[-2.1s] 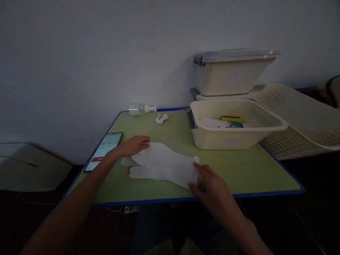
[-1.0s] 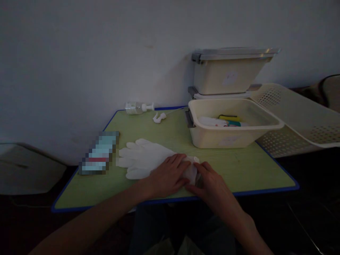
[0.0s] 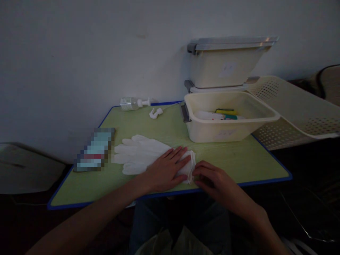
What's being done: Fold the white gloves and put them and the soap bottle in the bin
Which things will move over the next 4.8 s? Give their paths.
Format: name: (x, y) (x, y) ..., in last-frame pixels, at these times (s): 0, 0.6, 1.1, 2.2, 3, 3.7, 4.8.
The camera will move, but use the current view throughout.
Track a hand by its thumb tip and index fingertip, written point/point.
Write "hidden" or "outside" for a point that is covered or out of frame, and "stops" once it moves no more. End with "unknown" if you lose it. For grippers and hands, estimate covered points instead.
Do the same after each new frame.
right hand: (198, 180)/(191, 181) (200, 175)/(191, 182) (199, 159)/(195, 156) (196, 145)/(191, 143) (161, 150)/(156, 140) (160, 156)/(156, 144) (160, 156)/(156, 144)

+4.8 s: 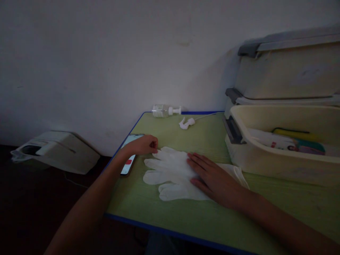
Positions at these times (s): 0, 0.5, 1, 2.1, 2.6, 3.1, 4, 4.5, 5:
left hand: (156, 151)/(154, 151) (163, 149)/(160, 152) (165, 148)/(162, 148) (150, 172)/(148, 172) (149, 171)/(149, 174) (151, 169)/(151, 171) (151, 169)/(148, 169) (154, 181)/(153, 186) (159, 185)/(158, 192)

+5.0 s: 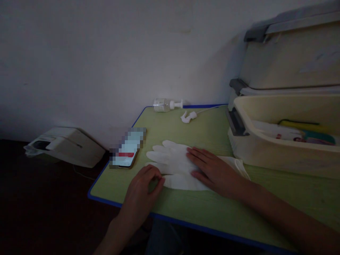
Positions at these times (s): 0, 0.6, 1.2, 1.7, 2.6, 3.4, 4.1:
stacked pair of white gloves: (190, 167) (190, 167) (190, 168) (190, 168) (190, 168) (194, 169) (194, 172)
left hand: (161, 177)/(160, 183) (160, 177)/(158, 173) (160, 178)/(160, 182) (169, 170)/(171, 170) (191, 177)/(187, 151) unknown
right hand: (191, 172)/(186, 155) (192, 172)/(185, 155) (192, 171)/(186, 155) (192, 171)/(186, 154) (193, 174)/(187, 154) (205, 177)/(199, 156) (236, 201)/(230, 194)

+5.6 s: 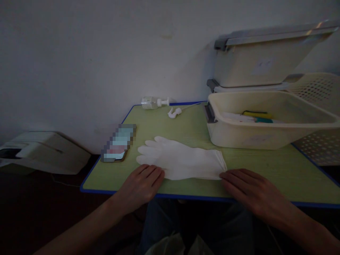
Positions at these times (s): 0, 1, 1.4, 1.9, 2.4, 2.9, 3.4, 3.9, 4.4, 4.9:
left hand: (158, 177)/(163, 174) (159, 163)/(161, 168) (164, 156)/(166, 160) (165, 157)/(166, 159) (169, 158)/(170, 157) (169, 157)/(170, 157) (165, 175)/(173, 163) (163, 175)/(168, 154) (152, 165)/(154, 157) (158, 174)/(170, 172)
right hand: (235, 183)/(223, 185) (232, 179)/(222, 179) (228, 169)/(222, 172) (229, 180)/(221, 180) (233, 192)/(224, 182) (203, 187)/(192, 181) (191, 191)/(182, 181) (171, 160)/(169, 147) (167, 165)/(163, 153) (166, 170)/(163, 173)

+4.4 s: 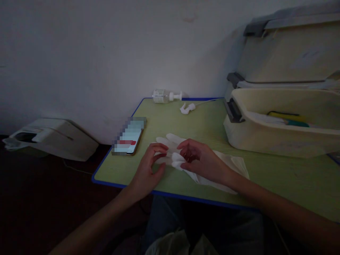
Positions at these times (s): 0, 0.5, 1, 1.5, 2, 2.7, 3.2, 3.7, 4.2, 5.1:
left hand: (166, 163)/(168, 155) (171, 173)/(184, 172) (169, 173)/(184, 169) (146, 158)/(148, 157) (152, 155)/(150, 154) (149, 155)/(149, 158) (152, 157)/(158, 157) (153, 153)/(153, 156) (151, 154)/(149, 155) (153, 141)/(154, 143)
right hand: (182, 164)/(179, 152) (181, 170)/(178, 173) (187, 154)/(187, 152) (187, 156)/(183, 157) stops

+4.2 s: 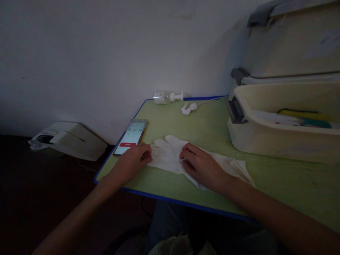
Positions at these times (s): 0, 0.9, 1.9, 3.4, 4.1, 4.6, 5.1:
left hand: (150, 157)/(148, 157) (152, 143)/(153, 145) (156, 140)/(152, 146) (169, 137)/(167, 136) (168, 136)/(167, 135) (168, 135)/(168, 134) (184, 161)/(187, 147)

